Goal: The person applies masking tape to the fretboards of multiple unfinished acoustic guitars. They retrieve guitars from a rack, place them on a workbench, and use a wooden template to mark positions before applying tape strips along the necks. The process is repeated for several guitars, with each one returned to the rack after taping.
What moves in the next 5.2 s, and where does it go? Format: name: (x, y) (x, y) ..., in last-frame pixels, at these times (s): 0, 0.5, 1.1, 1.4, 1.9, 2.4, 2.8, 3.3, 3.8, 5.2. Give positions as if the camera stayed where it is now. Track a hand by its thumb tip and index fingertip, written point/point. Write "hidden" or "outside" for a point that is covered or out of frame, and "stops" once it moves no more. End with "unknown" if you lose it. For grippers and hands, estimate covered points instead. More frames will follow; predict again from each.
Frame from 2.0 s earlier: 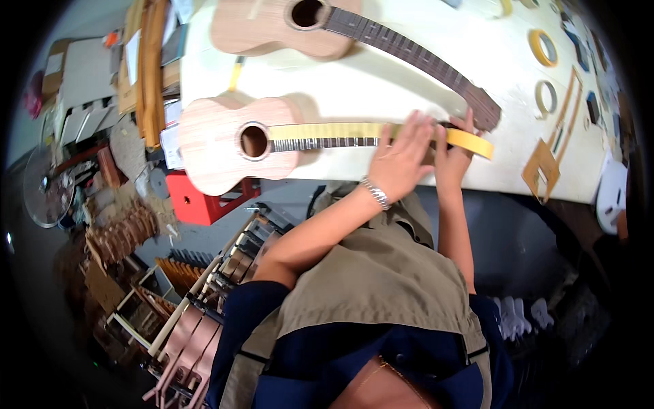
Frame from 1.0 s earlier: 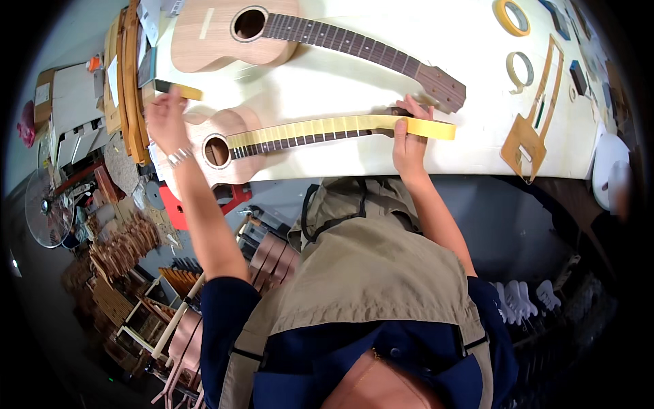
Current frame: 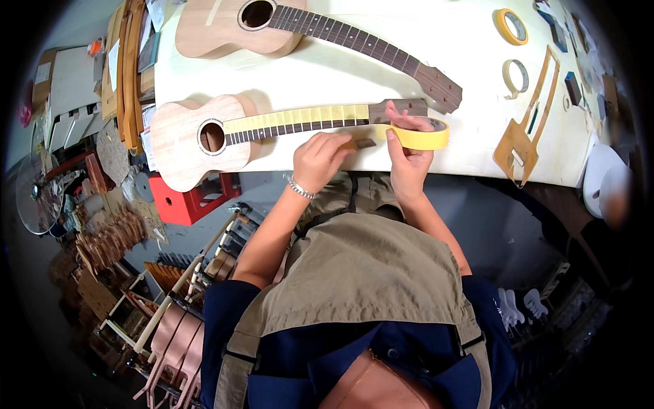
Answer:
wide yellow masking tape roll: (421, 135) (457, 125) (435, 116) (432, 114) (428, 117) (427, 120) (427, 121) (455, 112) (495, 135) (467, 111)
yellow-handled knife: (353, 145) (359, 145) (359, 145) (359, 145) (359, 145) (354, 126) (358, 131) (333, 75) (321, 77) (321, 77)
left hand: (353, 146)/(351, 128) (244, 139)/(241, 141) (237, 136)/(229, 132) (249, 151)/(224, 129) (363, 157)/(346, 117) (360, 137)/(349, 125) (363, 127)/(353, 106) (345, 85)/(346, 69) (274, 34)/(272, 32) (401, 127)/(421, 106)
right hand: (389, 133)/(401, 119) (472, 123)/(468, 97) (407, 111)/(453, 87) (401, 109)/(451, 86) (396, 110)/(434, 85) (393, 112)/(423, 88) (392, 113)/(410, 91) (429, 100)/(451, 85) (510, 139)/(510, 115) (445, 88)/(482, 93)

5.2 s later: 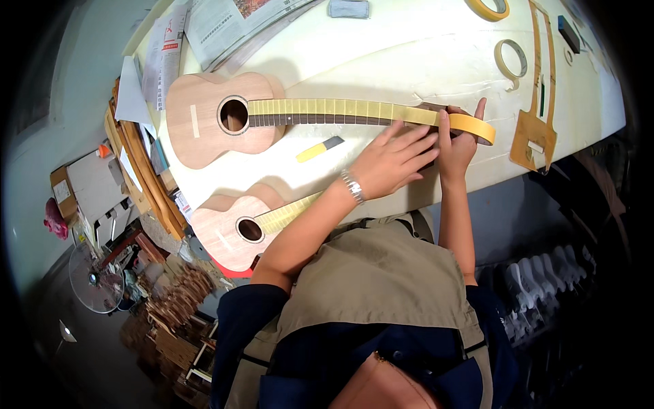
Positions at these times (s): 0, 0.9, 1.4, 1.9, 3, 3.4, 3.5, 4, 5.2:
unfinished wooden ukulele: (274, 219) (274, 219) (274, 219) (274, 219) (274, 219) (274, 219) (274, 219) (274, 219) (271, 240)
unfinished wooden ukulele: (268, 112) (268, 112) (268, 112) (268, 112) (268, 112) (268, 112) (268, 112) (268, 112) (213, 106)
wide yellow masking tape roll: (470, 129) (470, 146) (456, 151) (482, 144) (472, 135) (471, 132) (469, 132) (469, 135) (421, 106)
yellow-handled knife: (320, 149) (399, 128) (372, 138) (338, 152) (338, 152) (338, 152) (364, 144) (406, 131) (366, 168)
left hand: (408, 171)/(421, 145) (397, 129)/(388, 101) (392, 149)/(381, 121) (253, 113)/(247, 112) (297, 142)/(260, 103) (386, 159)/(394, 144) (361, 147)/(362, 139) (396, 129)/(388, 103) (296, 114)/(288, 83)
right hand: (442, 112)/(480, 100) (420, 134)/(426, 117) (420, 139)/(453, 122) (464, 131)/(479, 108) (444, 116)/(495, 109) (440, 113)/(471, 100) (440, 114)/(469, 100) (436, 116)/(463, 99) (347, 186)/(338, 173)

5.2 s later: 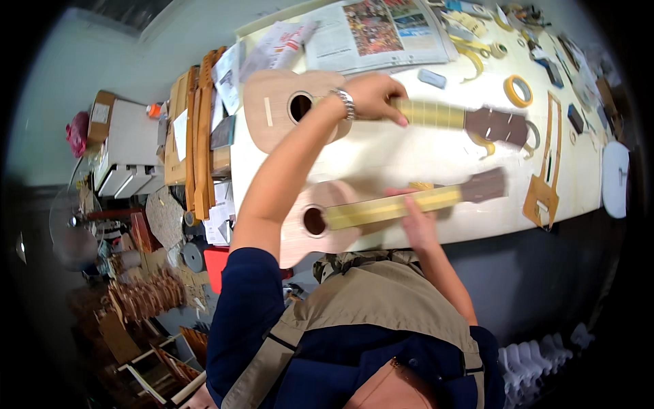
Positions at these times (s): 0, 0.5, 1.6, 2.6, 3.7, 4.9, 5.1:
unfinished wooden ukulele: (345, 216) (329, 205) (293, 375) (285, 331) (279, 332) (289, 324) (287, 323)
unfinished wooden ukulele: (322, 102) (286, 207) (286, 317) (291, 312) (291, 314) (302, 305) (302, 304)
left hand: (402, 124)/(399, 104) (247, 90)/(222, 54) (249, 364)/(241, 359) (288, 331)/(284, 334) (273, 344)/(271, 343) (273, 338)/(277, 335) (270, 339)/(274, 338)
right hand: (411, 198)/(404, 189) (419, 80)/(430, 60) (268, 204)/(257, 197) (318, 225)/(296, 215) (321, 223)/(299, 213) stops

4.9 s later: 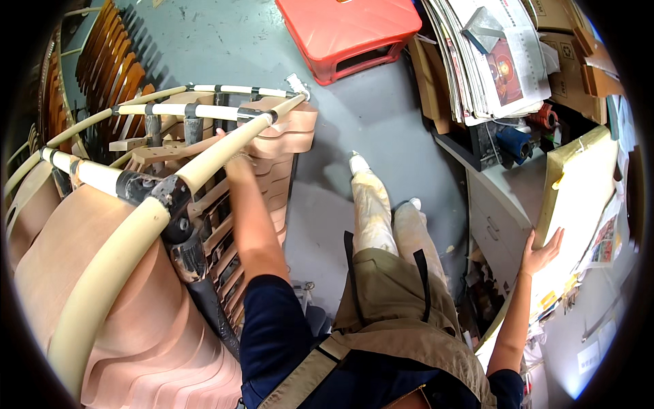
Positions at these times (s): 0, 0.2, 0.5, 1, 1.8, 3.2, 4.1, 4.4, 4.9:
unfinished wooden ukulele: (281, 122) (285, 122) (279, 123) (263, 108) (263, 108) hidden hidden hidden hidden
unfinished wooden ukulele: hidden hidden hidden hidden hidden (539, 332) (573, 281) stops
unfinished wooden ukulele: hidden hidden hidden hidden hidden (510, 358) (547, 308) stops
yellow-handled knife: hidden hidden hidden hidden hidden (541, 322) (548, 274) stops
green pencil: hidden hidden hidden hidden hidden (512, 321) (512, 321) (508, 318) (500, 338)
left hand: (216, 132)/(221, 130) (215, 131)/(216, 130) (212, 136)/(214, 135) (216, 121)/(219, 119) (258, 190)/(245, 187) (592, 338)/(605, 321) (537, 262)/(541, 259) (537, 287)/(543, 277) (509, 326)/(524, 313)
right hand: (537, 231)/(560, 228) (537, 231)/(561, 229) (538, 229)/(561, 226) (538, 231)/(560, 229) (539, 223)/(560, 222) (531, 345)/(529, 338) (523, 322)/(522, 320) (508, 319)/(512, 318) (500, 332)/(505, 336)

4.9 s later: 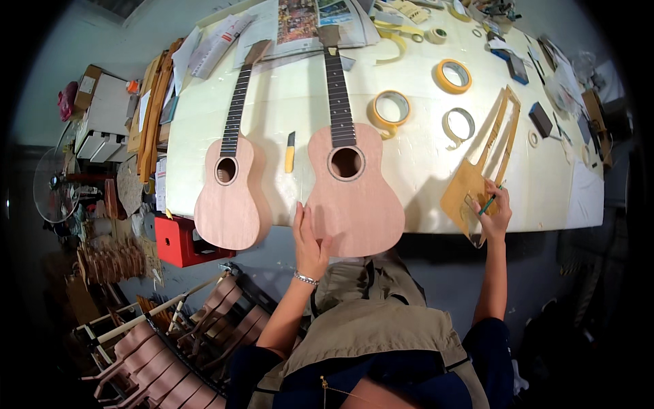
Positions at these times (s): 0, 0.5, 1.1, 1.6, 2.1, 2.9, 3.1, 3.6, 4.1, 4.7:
flat brown marking template: (477, 182) (337, 165) (346, 188) (350, 188) (337, 182) (234, 188) (234, 190) (239, 191) (235, 190) (480, 207)
green pencil: (489, 201) (355, 169) (368, 225) (361, 210) (400, 184) (252, 195) (250, 219) (241, 224) (262, 205) (517, 245)
left hand: (330, 233)/(305, 207) (353, 259)/(315, 220) (354, 257)/(331, 220) (354, 257)/(331, 219) (263, 244)/(243, 212) (248, 253)/(223, 215) (248, 252)/(231, 216) (248, 252)/(231, 216) (248, 252)/(231, 216) (226, 230)/(203, 201)
right hand: (472, 202)/(486, 192) (350, 184)/(351, 161) (356, 217)/(355, 212) (360, 213)/(359, 208) (386, 176)/(398, 190) (256, 201)/(251, 182) (253, 210)/(253, 199) (246, 216)/(248, 213) (267, 199)/(273, 200) (510, 228)/(513, 243)

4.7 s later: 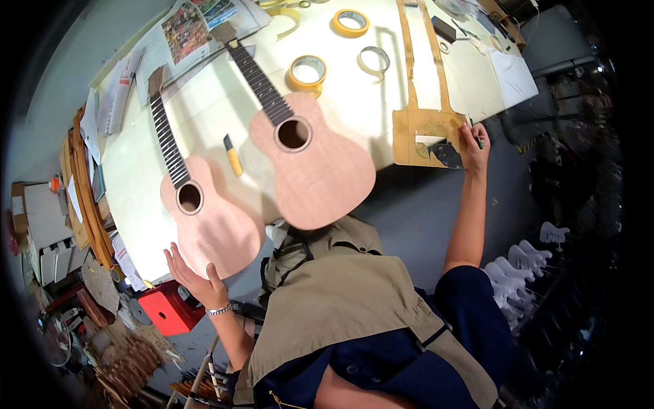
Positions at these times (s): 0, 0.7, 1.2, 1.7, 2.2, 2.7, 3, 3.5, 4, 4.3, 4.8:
yellow-handled knife: (233, 154) (233, 154) (233, 154) (233, 154) (233, 154) (226, 147) (224, 154) (341, 187) (177, 212) hidden hidden
flat brown marking template: (427, 118) (416, 100) stops
green pencil: (475, 134) (420, 82) stops
narrow cream masking tape roll: (373, 60) (367, 58) (367, 121) (376, 141) (373, 143) (371, 141) (371, 141) (369, 141) (322, 168) (236, 212) (252, 223)
left hand: (213, 261)/(174, 247) (290, 217)/(266, 201) (335, 165)/(329, 165) (308, 191)/(302, 197) (305, 192)/(296, 182) (233, 161)/(222, 160) (228, 157)/(216, 157) (329, 177)/(325, 181) (169, 204)/(170, 202) (171, 230)/(167, 229) (214, 250)/(209, 254)
right hand: (461, 124)/(470, 135) (361, 69)/(365, 70) (352, 143)/(352, 113) (357, 152)/(347, 135) (355, 152)/(340, 138) (353, 154)/(339, 143) (348, 155)/(337, 146) (346, 157)/(339, 148) (300, 188)/(305, 161) (238, 220)/(245, 185) (253, 218)/(238, 202)

